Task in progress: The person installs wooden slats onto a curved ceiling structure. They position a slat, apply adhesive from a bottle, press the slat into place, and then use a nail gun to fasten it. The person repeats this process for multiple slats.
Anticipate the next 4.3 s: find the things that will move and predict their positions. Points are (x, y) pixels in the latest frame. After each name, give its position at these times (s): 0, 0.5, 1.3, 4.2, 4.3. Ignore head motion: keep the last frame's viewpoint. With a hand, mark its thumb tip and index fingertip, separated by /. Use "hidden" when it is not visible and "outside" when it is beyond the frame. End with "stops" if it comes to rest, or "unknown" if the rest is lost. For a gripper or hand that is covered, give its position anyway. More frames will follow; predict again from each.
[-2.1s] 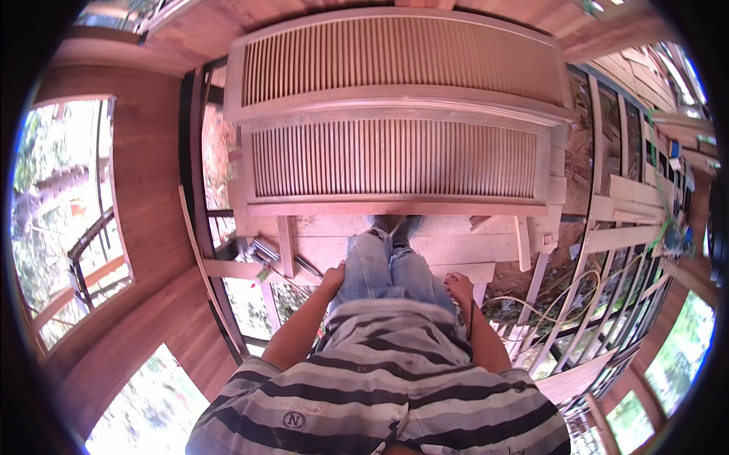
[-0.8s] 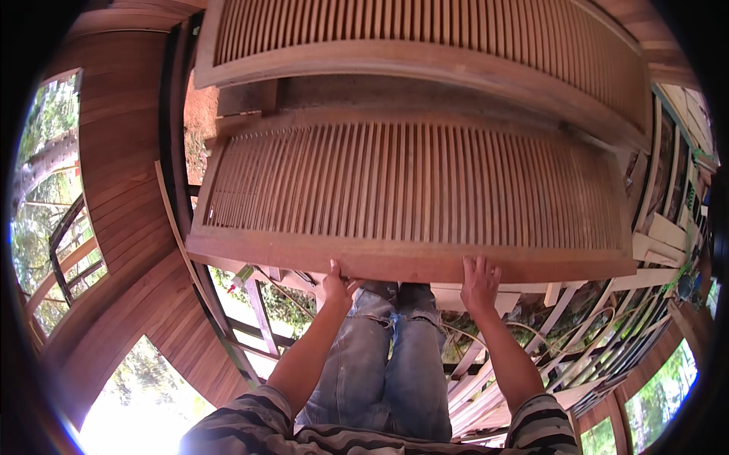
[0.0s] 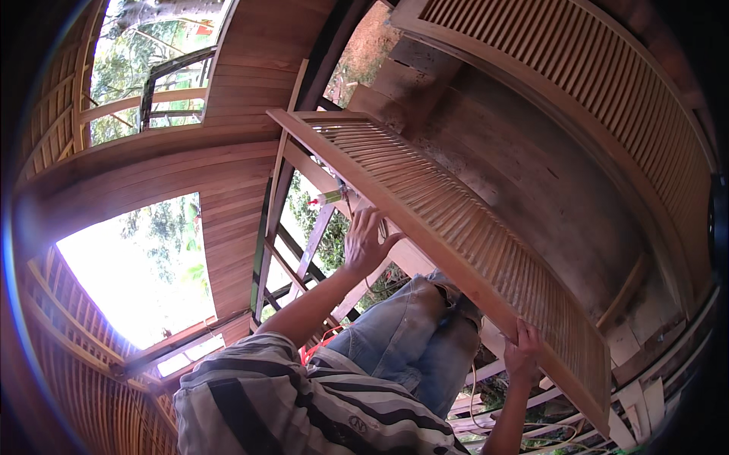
louvered wooden panel: (461, 233) (462, 222) (549, 201) (529, 208) (529, 209)
left hand: (403, 236)/(389, 220) (404, 220)/(410, 209) (539, 114)/(529, 96) (603, 146)/(626, 129) (603, 147)/(626, 130)
right hand: (508, 339)/(521, 319) (516, 333)/(532, 315) (603, 180)/(619, 179) (573, 170)/(586, 170) (571, 170)/(584, 170)

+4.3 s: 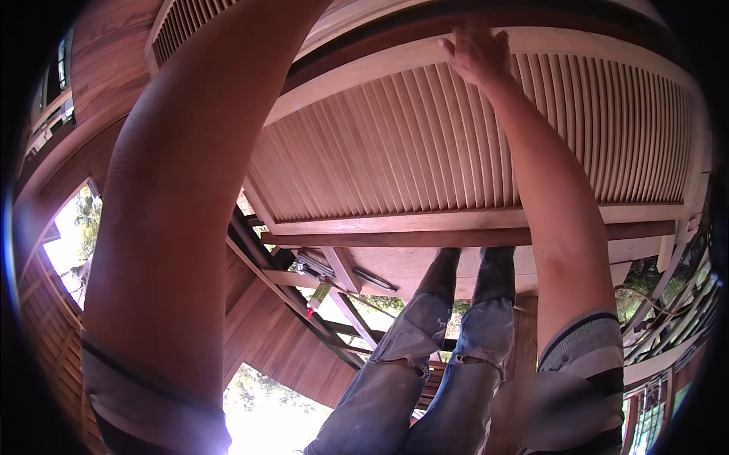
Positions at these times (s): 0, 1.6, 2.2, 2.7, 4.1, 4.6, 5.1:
louvered wooden panel: (467, 136) (387, 126) stops
green and white glue bottle with red nozzle: (318, 297) (318, 297) (318, 297) (318, 298) (355, 306) (301, 317) (254, 383)
left hand: outside (398, 262)/(404, 262) (318, 303)/(313, 312) (317, 304)/(317, 315) (331, 315)/(337, 315) (439, 348)/(443, 337) (459, 374)/(465, 359)
right hand: (441, 46)/(455, 24) (586, 248)/(587, 248) (562, 276)/(569, 263) (457, 207)/(459, 189) (376, 316)/(371, 287) (309, 335)/(311, 310) (262, 388)/(238, 373)

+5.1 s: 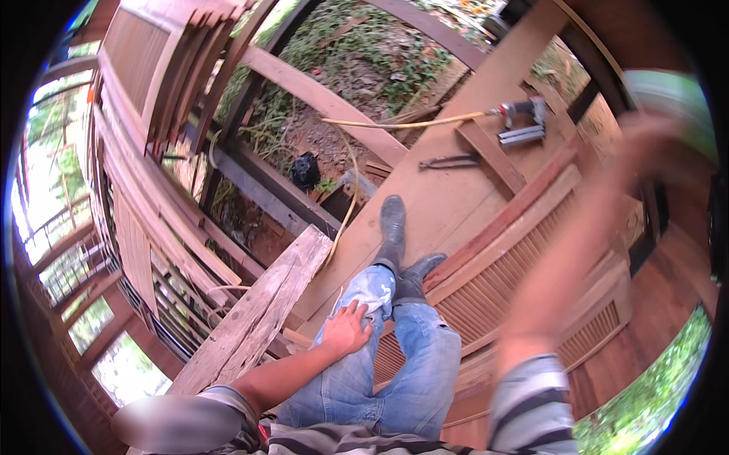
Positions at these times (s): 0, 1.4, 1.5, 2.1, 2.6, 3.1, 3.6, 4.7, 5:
green and white glue bottle with red nozzle: (672, 108) hidden hidden (473, 202) (404, 249) (502, 239) (571, 209) (579, 200) (580, 199)
left hand: (369, 328)/(364, 308) (377, 305)/(364, 296) (377, 305)/(364, 300) (385, 311)/(369, 304) stops
right hand: (656, 78)/(688, 102) (567, 66)/(570, 69) (595, 78)/(600, 81) (466, 217)/(471, 219) (402, 267)/(410, 260) (494, 258)/(507, 254) (569, 209)/(578, 216) (578, 209)/(587, 198) (580, 209)/(588, 197)

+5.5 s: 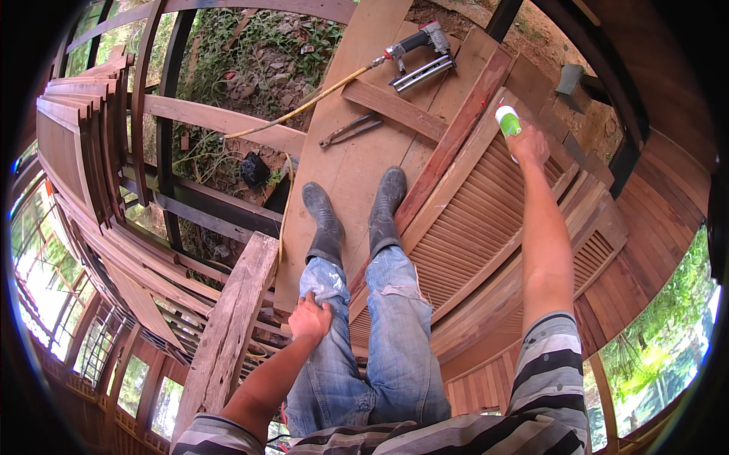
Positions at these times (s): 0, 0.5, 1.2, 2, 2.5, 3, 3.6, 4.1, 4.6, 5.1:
green and white glue bottle with red nozzle: (509, 125) (504, 135) (486, 164) (459, 199) (442, 220) (427, 237) (405, 264) (393, 278) (375, 298) (361, 312)
left hand: (324, 304)/(310, 295) (325, 305)/(311, 296) (324, 305)/(310, 295) (332, 311)/(319, 300) (320, 314)/(312, 302) (308, 328)/(301, 315) (304, 333)/(299, 317) (301, 351)/(297, 335) (291, 349)/(289, 334) (285, 347)/(284, 330)
right hand: (512, 136)/(521, 124) (507, 145)/(515, 133) (486, 176)/(497, 159) (459, 214)/(472, 197) (439, 233)/(453, 217) (423, 251)/(437, 236) (402, 277)/(416, 263) (390, 289)/(402, 277) (372, 309)/(385, 298) (357, 322)/(370, 313)

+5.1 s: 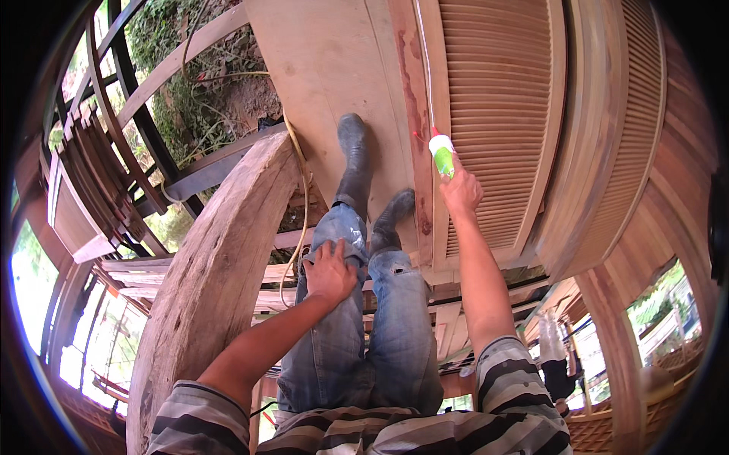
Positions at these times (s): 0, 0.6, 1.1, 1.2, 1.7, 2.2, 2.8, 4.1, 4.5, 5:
green and white glue bottle with red nozzle: (443, 158) (440, 199) (437, 225) (436, 229) (431, 258) (433, 243) (430, 253) (433, 291) (508, 279) (564, 231)
right hand: (445, 178)/(456, 153) (440, 218)/(450, 197) (434, 244)/(447, 224) (433, 249)/(445, 228) (427, 273)/(440, 257) (425, 259)/(443, 244) (423, 268)/(439, 254) (424, 298)/(438, 294) (501, 277)/(505, 279) (564, 225)/(570, 232)

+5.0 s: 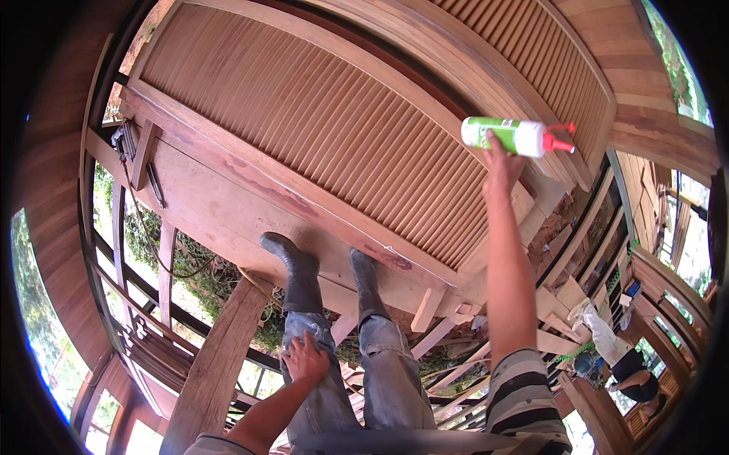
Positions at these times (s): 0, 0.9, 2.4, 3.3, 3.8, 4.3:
green and white glue bottle with red nozzle: (505, 136) (548, 72) (453, 152) (388, 279) (300, 221) (281, 203)
right hand: (490, 132)/(518, 128) (510, 71)/(544, 71) (442, 156)/(470, 142) (389, 284)/(400, 269) (298, 224)/(310, 210) (276, 201)/(291, 194)

